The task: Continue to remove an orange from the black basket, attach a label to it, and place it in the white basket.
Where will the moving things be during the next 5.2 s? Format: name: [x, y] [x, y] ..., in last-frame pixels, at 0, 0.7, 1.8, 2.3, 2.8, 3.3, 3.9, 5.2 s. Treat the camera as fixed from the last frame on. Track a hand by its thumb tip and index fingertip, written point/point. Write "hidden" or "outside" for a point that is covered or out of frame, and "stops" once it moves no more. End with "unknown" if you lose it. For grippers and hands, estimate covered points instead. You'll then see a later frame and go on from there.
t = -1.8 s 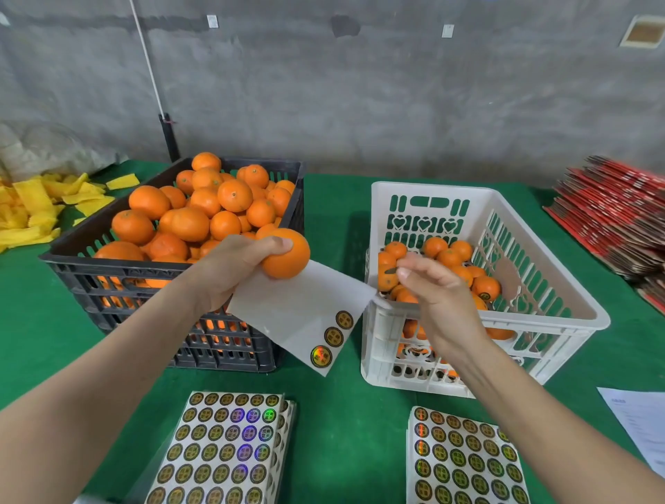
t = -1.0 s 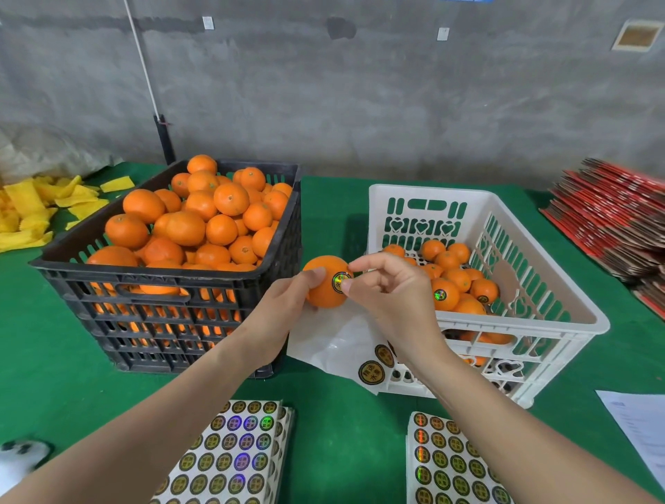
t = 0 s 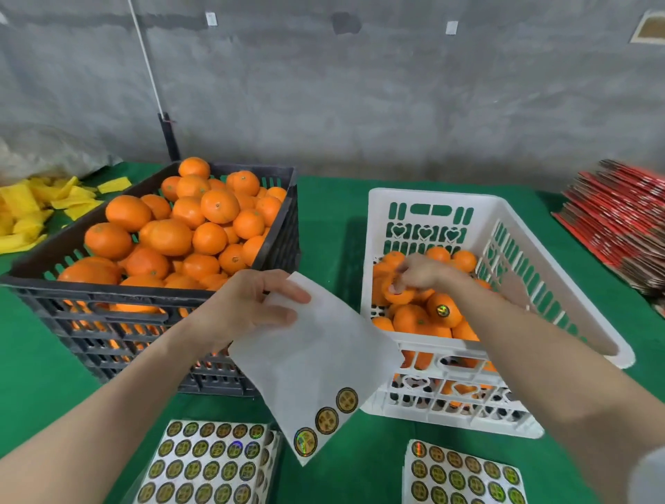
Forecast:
orange: [169, 237] [169, 237] [169, 237] [173, 240] [179, 203] [285, 282] [316, 314] [407, 287]
nearly empty white sticker sheet: [314, 362] [296, 293] [286, 380] [305, 376] [315, 451] [305, 470] stops
round holographic sticker: [347, 400] [338, 317] [263, 210] [271, 229] [314, 321] [323, 278] [324, 316] hidden
round holographic sticker: [326, 420] [325, 340] [249, 453] [235, 431] [263, 502] stops
round holographic sticker: [306, 442] [313, 361] [235, 458] [231, 430] [253, 497] [248, 491] stops
left hand: [295, 317]/[307, 305] [267, 262]/[275, 246] [267, 332]/[284, 318] [180, 240]/[165, 213] [189, 214]/[173, 194] [269, 256]/[307, 269] [310, 280]/[337, 299] [244, 197]/[264, 216]
right hand: [393, 290]/[401, 282] [334, 326]/[332, 306] [274, 303]/[261, 206] [282, 308]/[272, 233] [305, 392]/[309, 317] [333, 283]/[324, 276] [324, 304]/[313, 301] [396, 284]/[409, 284]

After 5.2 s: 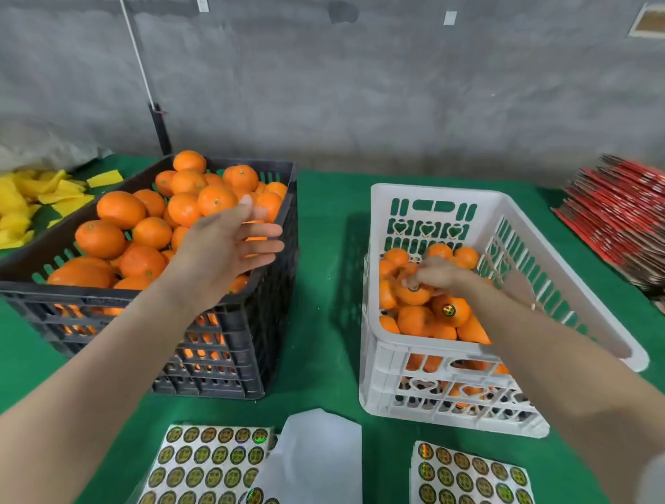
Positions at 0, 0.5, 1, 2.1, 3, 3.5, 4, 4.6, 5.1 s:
orange: [195, 267] [195, 267] [195, 267] [195, 267] [195, 267] [201, 241] [207, 216] [308, 273] [333, 302]
nearly empty white sticker sheet: [312, 461] [312, 461] [314, 432] [294, 325] [326, 401] [356, 484] stops
round holographic sticker: outside outside [264, 461] [264, 401] [297, 266] [286, 249] [282, 275] [315, 299] [343, 325]
round holographic sticker: [255, 496] [255, 496] [249, 444] [254, 383] [250, 433] outside stops
left hand: [247, 196]/[268, 215] [281, 224]/[300, 238] [301, 398]/[291, 361] [263, 336]/[268, 356] [266, 343]/[251, 379] unknown
right hand: [401, 284]/[414, 283] [296, 408]/[292, 375] [309, 391]/[324, 391] [256, 401]/[254, 391] [298, 319]/[304, 262] [304, 291]/[297, 249] [297, 280]/[289, 271] [323, 291]/[321, 295] [341, 312]/[349, 316]

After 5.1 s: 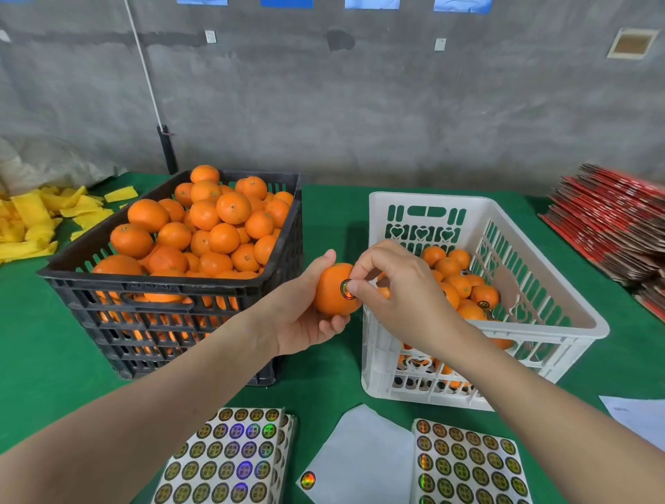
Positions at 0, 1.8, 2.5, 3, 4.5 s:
orange: hidden [242, 233] [309, 325] [301, 318] [311, 333]
nearly empty white sticker sheet: [362, 460] [362, 490] [314, 405] [294, 422] [294, 438]
round holographic sticker: [308, 480] [308, 480] [323, 403] [336, 333] hidden
left hand: [341, 253]/[352, 293] [253, 224]/[234, 215] [308, 313]/[329, 316] [289, 301]/[328, 305] [305, 314]/[336, 322]
right hand: [346, 282]/[352, 284] [330, 455]/[311, 422] [331, 351]/[334, 328] [341, 336]/[332, 328] [341, 357]/[340, 349]

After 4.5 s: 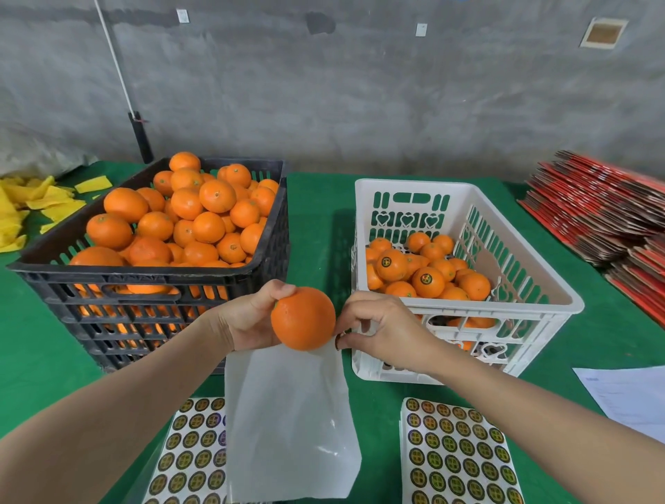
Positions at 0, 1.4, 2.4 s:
orange: [303, 318] [318, 305] [342, 263]
nearly empty white sticker sheet: [291, 421] [278, 453] [278, 453]
round holographic sticker: hidden [341, 304] [358, 270]
left hand: [298, 299]/[327, 307] [314, 267]/[334, 308] [345, 219]/[362, 266]
right hand: [333, 341]/[333, 333] [341, 299]/[341, 304] [328, 291]/[333, 224]

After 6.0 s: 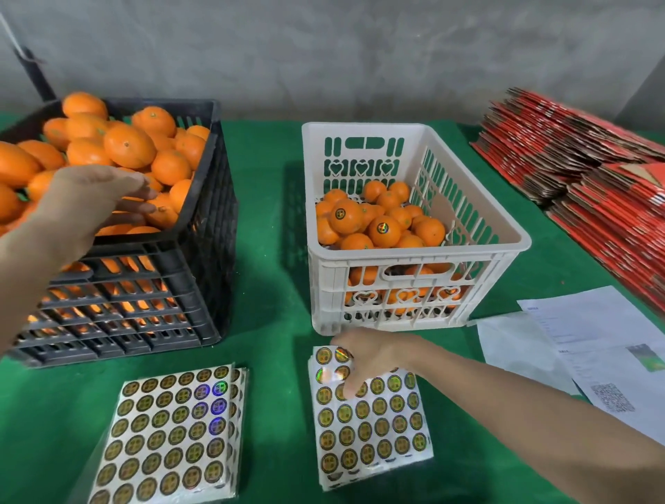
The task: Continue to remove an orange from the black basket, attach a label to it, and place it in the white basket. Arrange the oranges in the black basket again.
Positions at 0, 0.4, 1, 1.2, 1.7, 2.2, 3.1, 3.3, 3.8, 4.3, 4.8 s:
orange: [86, 128] [86, 128] [86, 128] [86, 127] [95, 126] [64, 146] [53, 152] [95, 204] [72, 165] [250, 295] [256, 323]
full sheet of round stickers: [371, 413] [319, 398] [272, 328] [272, 328] [272, 328] [272, 328] [272, 328] [272, 328] [272, 328] [308, 396] [308, 392]
right hand: [347, 396]/[341, 372] [297, 386]/[283, 330] [162, 145]/[165, 139] [147, 120]/[166, 117] [112, 138]/[141, 149] [77, 139]/[93, 134] [106, 164]/[124, 180] [137, 179]/[140, 176] [273, 326]/[269, 323] [282, 344]/[280, 352] [279, 336]/[280, 331]

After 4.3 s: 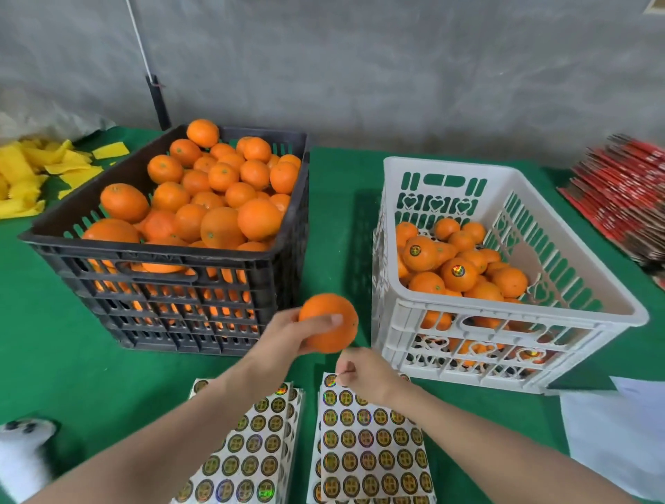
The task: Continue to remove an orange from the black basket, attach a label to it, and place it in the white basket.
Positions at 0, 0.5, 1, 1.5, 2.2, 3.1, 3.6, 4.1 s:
orange: [327, 322] [326, 349] [327, 349] [325, 353] [334, 327] [356, 295] [467, 261] hidden
orange: [260, 219] [260, 219] [260, 219] [260, 219] [260, 219] [260, 219] [252, 206] [245, 193]
full sheet of round stickers: [374, 439] [382, 438] [384, 443] [383, 453] [378, 441] stops
round holographic sticker: hidden hidden [345, 371] [347, 357] [350, 333] [363, 306] hidden hidden
left hand: [343, 324]/[335, 313] [337, 340]/[343, 349] [335, 341]/[347, 356] [333, 335]/[340, 360] [325, 301]/[347, 317] [340, 266]/[370, 279] unknown
right hand: [343, 373]/[340, 381] [344, 366]/[345, 360] [347, 366]/[348, 364] [357, 371]/[354, 376] [351, 328]/[353, 335] [334, 321]/[343, 255] [459, 266]/[477, 260] [348, 315]/[337, 309]

